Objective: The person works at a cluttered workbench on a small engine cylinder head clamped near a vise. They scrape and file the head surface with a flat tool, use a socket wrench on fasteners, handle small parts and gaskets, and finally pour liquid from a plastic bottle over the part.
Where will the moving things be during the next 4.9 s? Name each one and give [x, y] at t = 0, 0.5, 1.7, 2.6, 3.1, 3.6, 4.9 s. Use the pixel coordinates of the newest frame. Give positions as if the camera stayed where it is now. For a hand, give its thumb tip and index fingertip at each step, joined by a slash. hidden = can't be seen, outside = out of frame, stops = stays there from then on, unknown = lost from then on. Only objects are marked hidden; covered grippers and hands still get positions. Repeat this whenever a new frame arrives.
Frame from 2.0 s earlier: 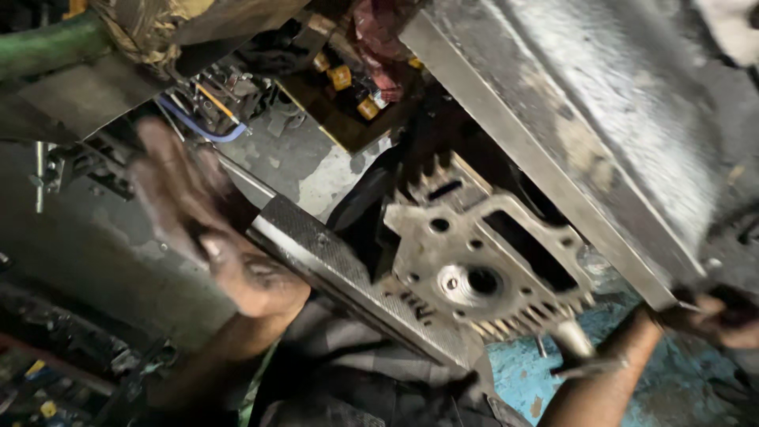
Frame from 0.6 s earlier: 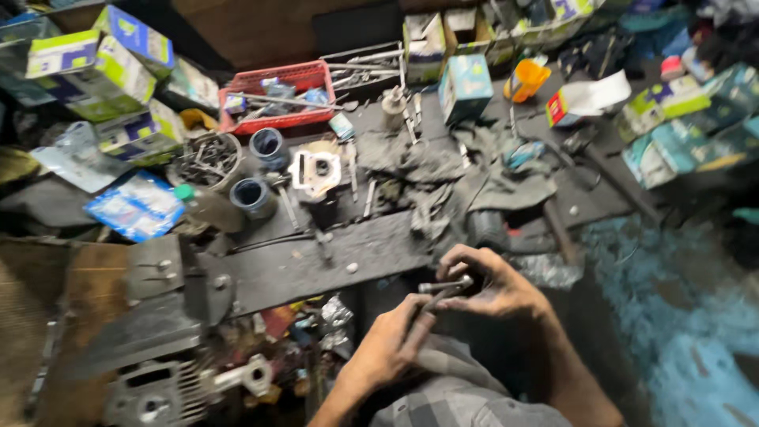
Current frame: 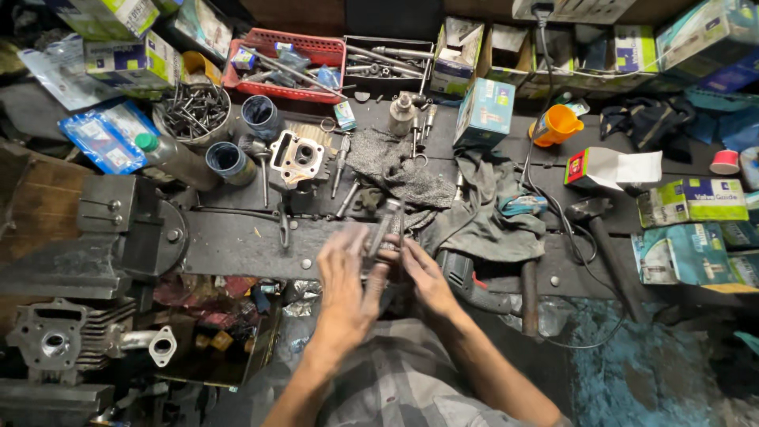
gray knitted rag: [401, 176] [401, 176] [401, 176] [402, 184] [372, 296] [201, 291] [203, 284]
steel socket tool with shaft: [385, 231] [418, 90] hidden hidden hidden hidden hidden
left hand: [376, 263]/[354, 238] [314, 268]/[308, 249] [382, 260]/[384, 235] [365, 297]/[338, 264] [349, 341]/[332, 298] [274, 353]/[285, 322] [221, 362]/[241, 338]
right hand: [407, 255]/[388, 245] [414, 100]/[412, 93] [477, 205]/[477, 185] [441, 173]/[442, 168] [380, 317]/[381, 275] [126, 327]/[82, 314] [92, 296]/[78, 298]

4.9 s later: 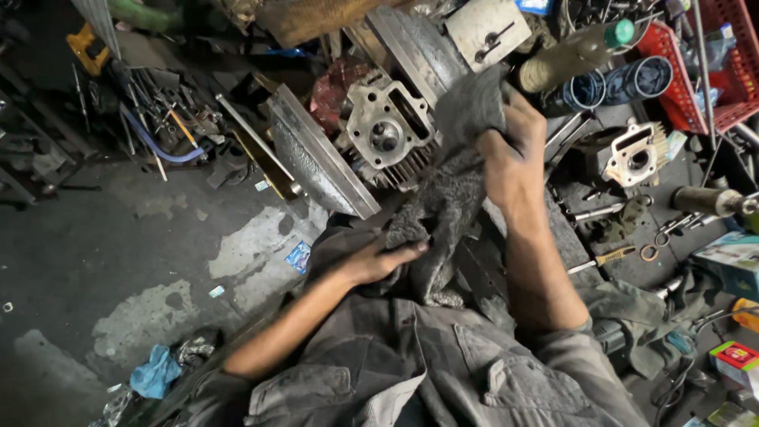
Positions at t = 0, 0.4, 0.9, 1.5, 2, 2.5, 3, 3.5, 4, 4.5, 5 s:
gray knitted rag: [457, 178] [443, 247] [751, 274] [634, 256] stops
engine valve: [499, 34] [499, 34] [499, 34] [499, 34] [599, 20] [390, 124] [382, 131] [377, 142] [381, 129] stops
left hand: [423, 253]/[431, 239] [390, 228]/[409, 228] [495, 352]/[520, 327] [445, 307]/[460, 299] [394, 269]/[408, 256] [408, 221]/[431, 217] [384, 204]/[381, 170] [393, 188]/[391, 169] [388, 185]/[392, 175] [391, 192]/[391, 176] [392, 172]/[392, 170]
right hand: [468, 150]/[445, 132] [476, 249]/[447, 224] [720, 258]/outside [525, 48]/[540, 15] [597, 25]/[614, 22] [400, 131]/[404, 107] [409, 144]/[391, 125] [387, 153]/[373, 133] [397, 123]/[395, 112] [395, 127]/[390, 116] [419, 142]/[383, 126]

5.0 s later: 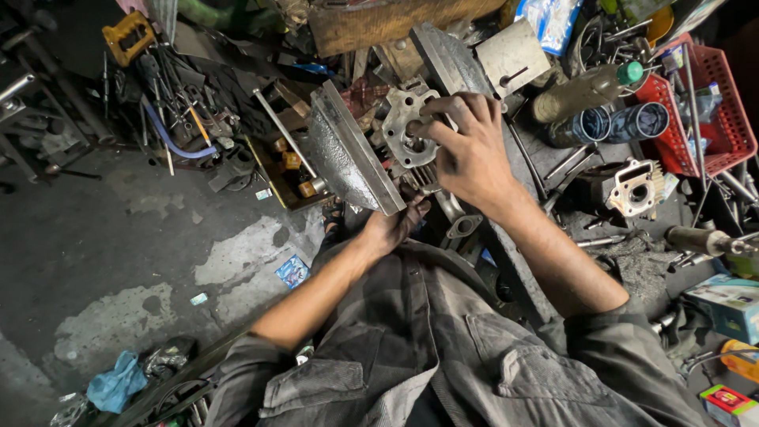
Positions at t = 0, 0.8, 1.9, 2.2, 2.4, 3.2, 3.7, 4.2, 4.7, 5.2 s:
engine valve: [415, 129] [416, 133] [417, 133] [414, 135] [422, 133] [423, 136] [414, 134] [456, 131] [506, 127] [455, 183]
left hand: [408, 183]/[409, 182] [412, 184]/[411, 179] [409, 179]/[410, 173] [409, 178]/[414, 176] [405, 175]/[414, 171] [403, 179]/[413, 177] [407, 180]/[417, 171] [400, 167]/[413, 165] [345, 248]/[340, 236] [368, 268]/[379, 251]
right hand: [448, 150]/[418, 131] [448, 173]/[419, 147] [449, 167]/[420, 137] [434, 163]/[410, 122] [445, 147]/[432, 87] [443, 148]/[425, 112] [427, 163]/[418, 124] [404, 137]/[399, 93] [505, 156]/[514, 125] [496, 291]/[492, 277]

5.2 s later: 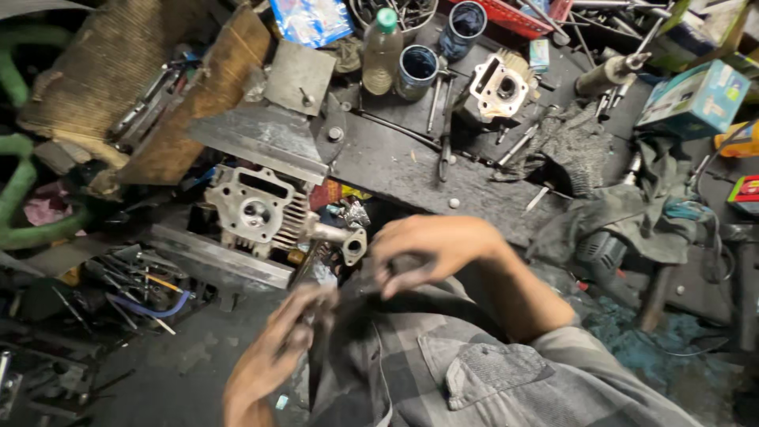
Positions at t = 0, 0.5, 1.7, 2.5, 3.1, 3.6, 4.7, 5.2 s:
engine valve: [298, 226] [309, 276] [239, 309] [320, 251] [305, 246] [330, 254] [323, 253] [327, 274]
left hand: [312, 330]/[318, 304] [308, 290]/[305, 269] [243, 306]/[228, 305] [312, 247]/[312, 263] [305, 245]/[289, 263] [340, 258]/[305, 265] [341, 257]/[299, 268] [339, 282]/[303, 287]
right hand: [389, 296]/[384, 281] [449, 150]/[437, 118] [476, 70]/[447, 27] [387, 261]/[343, 188] [355, 266]/[330, 197] [360, 262]/[348, 181] [368, 262]/[341, 213] [377, 319]/[353, 219]

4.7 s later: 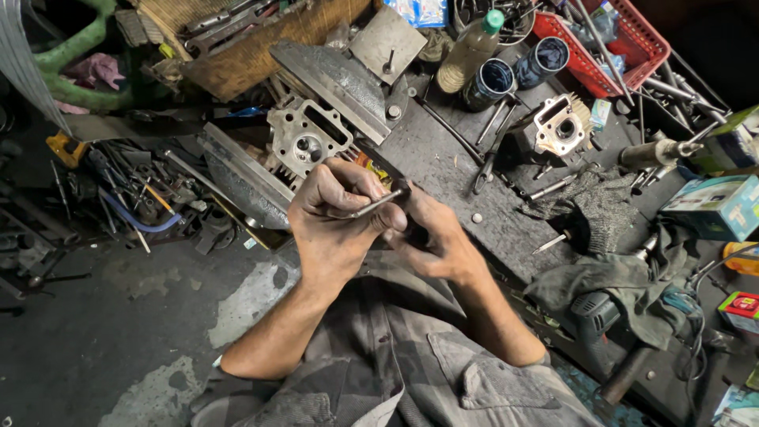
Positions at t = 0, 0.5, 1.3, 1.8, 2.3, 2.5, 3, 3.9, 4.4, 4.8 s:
engine valve: [382, 200] [381, 220] [369, 231] [384, 160] [325, 152] [328, 157] [320, 159] [313, 162] stops
left hand: [398, 210]/[353, 207] [391, 230]/[354, 225] [371, 273]/[379, 272] [308, 262]/[303, 266] [254, 163]/[239, 151] [260, 170]/[251, 165] [263, 176]/[254, 167] [325, 209]/[316, 169] [313, 199]/[311, 164] [311, 197]/[304, 159]
right hand: [396, 236]/[398, 177] [393, 288]/[403, 189] [389, 244]/[395, 225] [386, 158]/[413, 118] [340, 156]/[334, 141] [343, 156]/[334, 146] [333, 176]/[317, 161] [410, 216]/[375, 190] [359, 198]/[357, 183] [450, 166]/[455, 137]

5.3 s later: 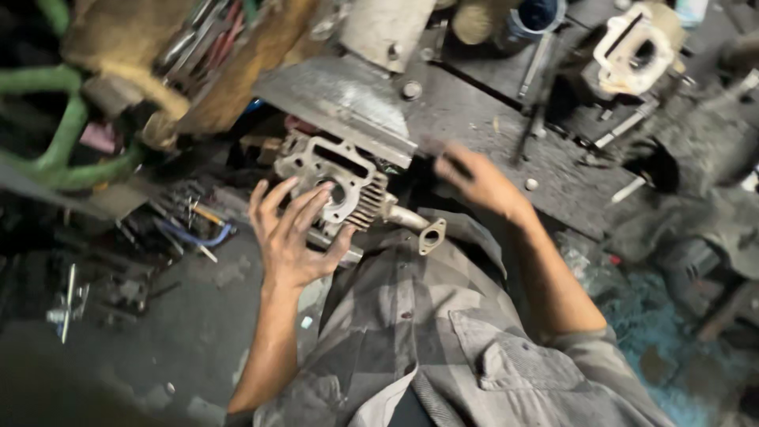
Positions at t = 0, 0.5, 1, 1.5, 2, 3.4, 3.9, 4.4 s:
left hand: [346, 223]/[330, 190] [352, 226]/[336, 191] [353, 226]/[337, 195] [350, 225]/[337, 195] [355, 228]/[342, 196] [349, 222]/[337, 170] [379, 300]/[395, 258] [392, 198]/[401, 182]
right hand: [436, 164]/[430, 149] [390, 213]/[384, 205] [390, 217]/[381, 210] [392, 203]/[381, 192] [385, 204]/[379, 198] [388, 200]/[385, 201] [412, 173]/[412, 164] outside

